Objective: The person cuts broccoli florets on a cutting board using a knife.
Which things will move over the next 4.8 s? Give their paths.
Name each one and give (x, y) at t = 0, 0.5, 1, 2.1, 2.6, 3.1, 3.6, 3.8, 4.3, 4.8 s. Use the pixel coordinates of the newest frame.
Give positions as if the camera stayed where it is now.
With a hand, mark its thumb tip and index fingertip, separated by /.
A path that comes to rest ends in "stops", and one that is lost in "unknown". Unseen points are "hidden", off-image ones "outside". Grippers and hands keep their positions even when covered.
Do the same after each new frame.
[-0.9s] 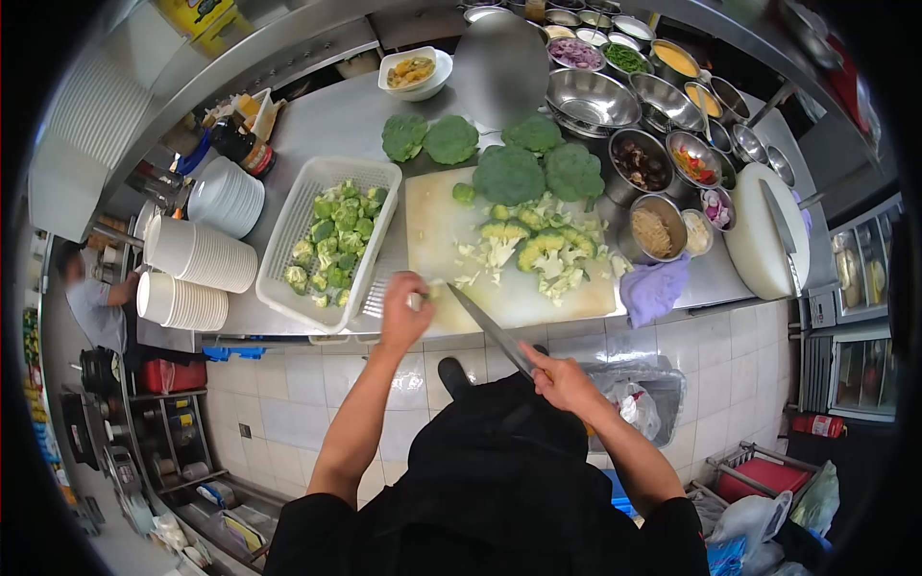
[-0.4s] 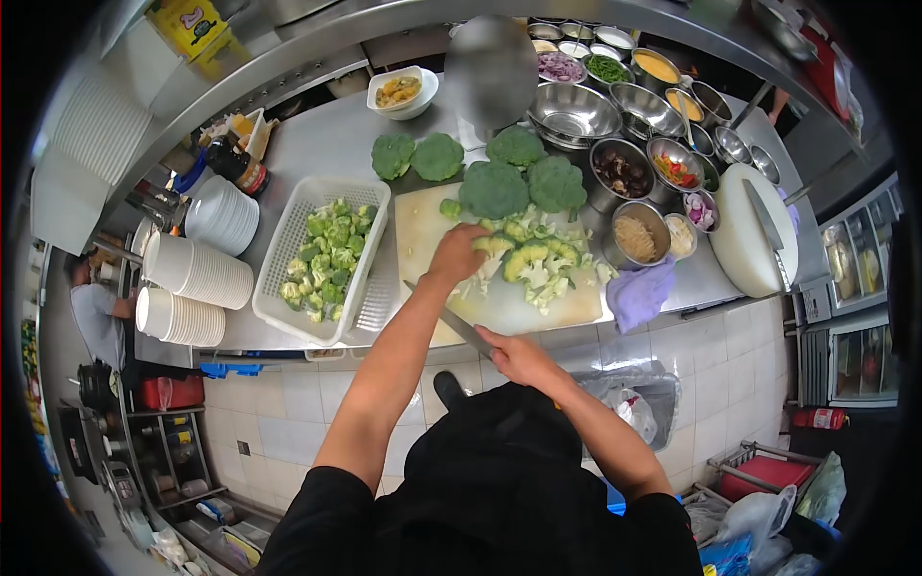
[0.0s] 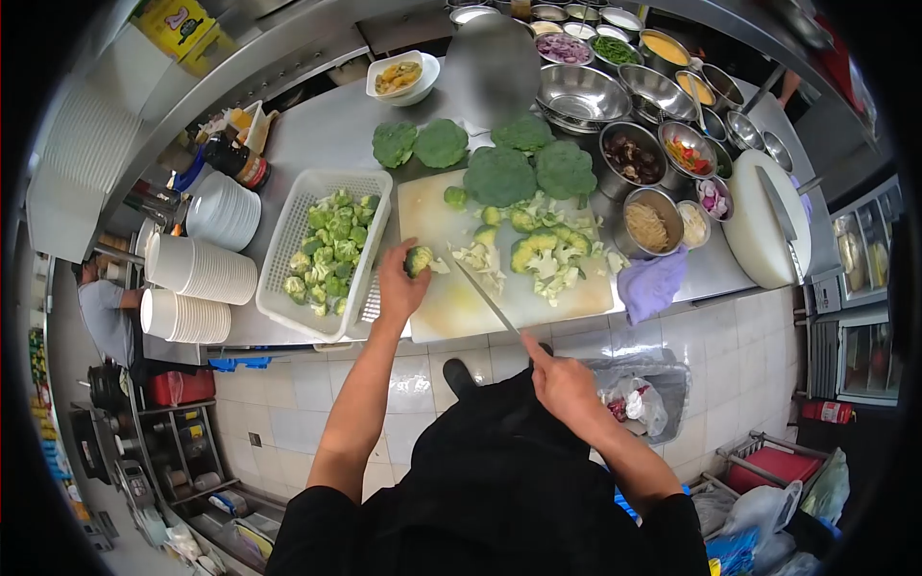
kitchen knife: (491, 304) (483, 305) (481, 329) (470, 327) (478, 322) (505, 300) (494, 305) (485, 308) (481, 322) (474, 314)
large broccoli floret: (421, 261) (428, 272) (426, 286) (421, 289) (323, 252) hidden hidden hidden hidden hidden
broccoli floret with pale stem: (486, 236) (486, 236) (486, 236) (486, 236) (486, 236) (443, 240) (427, 267) (430, 273) (423, 300) hidden
left hand: (424, 268)/(416, 248) (432, 281)/(425, 263) (434, 304)/(424, 296) (419, 302)/(420, 281) (341, 274)/(318, 237) (450, 252)/(438, 227) (440, 276)/(428, 256) (440, 280)/(431, 260) (432, 300)/(428, 288) (373, 243)/(336, 213)
right hand: (539, 371)/(528, 333) (531, 363)/(512, 328) (521, 372)/(505, 337) (523, 382)/(503, 345) (536, 376)/(515, 341) (548, 357)/(535, 323) (539, 364)/(520, 325) (533, 365)/(515, 330) (531, 373)/(514, 337) (523, 362)/(504, 328)

